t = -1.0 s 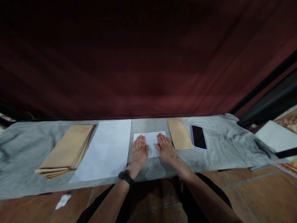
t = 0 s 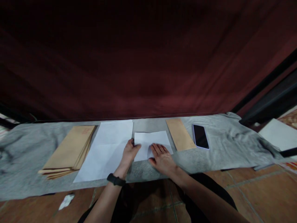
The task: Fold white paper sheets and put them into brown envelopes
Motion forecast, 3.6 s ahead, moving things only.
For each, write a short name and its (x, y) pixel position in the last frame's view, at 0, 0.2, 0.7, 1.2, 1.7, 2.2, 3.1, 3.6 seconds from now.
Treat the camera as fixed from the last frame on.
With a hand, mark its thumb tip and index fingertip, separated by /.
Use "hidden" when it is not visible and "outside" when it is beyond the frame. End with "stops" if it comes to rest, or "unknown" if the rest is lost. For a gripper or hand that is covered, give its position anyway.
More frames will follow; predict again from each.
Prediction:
folded white paper: (153, 144) (154, 144) (156, 136) (152, 146) stops
right hand: (150, 159)/(151, 147) (151, 159)/(151, 145) (164, 137)/(161, 136) (156, 146)/(152, 143) (155, 150)/(152, 142) (156, 148)/(154, 139) (152, 142)/(151, 136) (159, 142)/(162, 134)

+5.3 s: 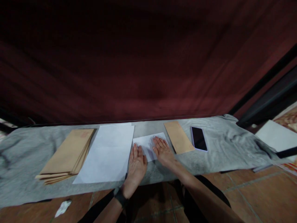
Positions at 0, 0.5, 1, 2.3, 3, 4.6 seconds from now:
left hand: (143, 156)/(141, 146) (140, 151)/(135, 142) (140, 155)/(138, 151) (132, 148)/(133, 143) (149, 160)/(156, 153) (153, 157)/(147, 158)
right hand: (155, 148)/(154, 140) (152, 146)/(152, 138) (156, 146)/(156, 138) (158, 158)/(156, 155) (159, 150)/(160, 141) unknown

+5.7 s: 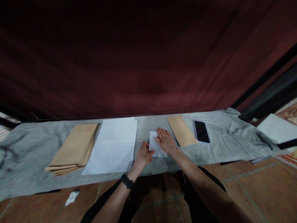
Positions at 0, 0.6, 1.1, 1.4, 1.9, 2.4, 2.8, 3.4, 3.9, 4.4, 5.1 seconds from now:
folded white paper: (158, 144) (158, 143) (157, 145) (155, 146) (154, 143) (153, 144) (154, 144) (156, 137) (153, 141) stops
left hand: (154, 151)/(151, 147) (150, 150)/(150, 146) (151, 150)/(149, 151) (145, 141)/(145, 141) (159, 147)/(157, 138) (150, 148)/(147, 138) (147, 147)/(144, 138) (146, 137)/(148, 136) (143, 153)/(151, 149) (151, 148)/(151, 139) (153, 148)/(155, 138)
right hand: (156, 139)/(156, 131) (155, 148)/(153, 139) (159, 139)/(158, 132) (163, 137)/(160, 135) (165, 138)/(164, 134) (156, 145)/(155, 136) (163, 141)/(161, 134) (165, 131)/(161, 131) (168, 143)/(161, 144) (155, 146)/(154, 136) (154, 142)/(152, 135)

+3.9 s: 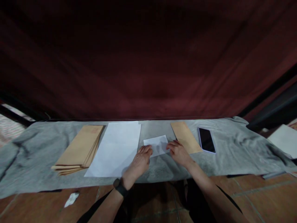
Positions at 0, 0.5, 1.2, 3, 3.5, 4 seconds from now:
brown envelope: (79, 146) (79, 146) (79, 146) (79, 147) (75, 145) (71, 144)
left hand: (145, 158)/(154, 154) (154, 154)/(154, 144) (156, 154)/(158, 143) (78, 158)/(65, 161) unknown
right hand: (171, 150)/(164, 150) (158, 151)/(157, 142) (157, 148)/(156, 140) (161, 150)/(161, 140) stops

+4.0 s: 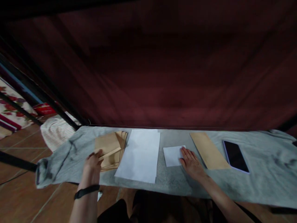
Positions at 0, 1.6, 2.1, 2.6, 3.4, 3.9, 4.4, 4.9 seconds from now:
folded white paper: (175, 155) hidden hidden hidden (181, 151) (181, 151) (181, 151) (179, 155)
brown envelope: (108, 145) (173, 155) (173, 156) (174, 155) (180, 162) (182, 167) (175, 160) (158, 153)
left hand: (105, 149)/(106, 149) (178, 171)/(179, 149) (172, 166)/(179, 149) (171, 164)/(177, 147) (174, 169)/(188, 155) (177, 174)/(191, 161) (167, 166)/(178, 150) (155, 161)/(157, 143)
right hand: (181, 160)/(181, 150) (185, 156)/(183, 158) (185, 154)/(182, 151) unknown

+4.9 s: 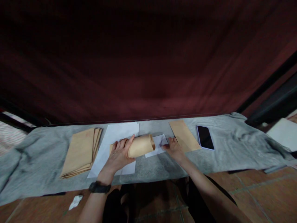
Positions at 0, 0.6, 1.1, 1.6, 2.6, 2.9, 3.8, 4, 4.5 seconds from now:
folded white paper: (157, 146) (157, 145) (162, 139) (167, 137) (165, 137) (165, 134) (164, 143) (166, 141) hidden
brown envelope: (133, 147) (132, 148) (132, 143) (130, 143) (133, 144) (135, 145) (141, 146) (143, 146) (146, 148)
left hand: (132, 156)/(134, 137) (132, 159)/(133, 137) (132, 149)/(137, 134) (128, 147)/(136, 133) (135, 153)/(135, 134) (136, 154)/(135, 134) (144, 155)/(146, 137) (147, 155)/(149, 137) (148, 156)/(153, 138)
right hand: (164, 146)/(166, 140) (165, 146)/(166, 143) (170, 141)/(169, 142) (173, 139)/(174, 134) (173, 137)/(174, 137) (173, 137)/(174, 135) (163, 144)/(163, 146) (165, 142)/(164, 143) (162, 148)/(161, 147)

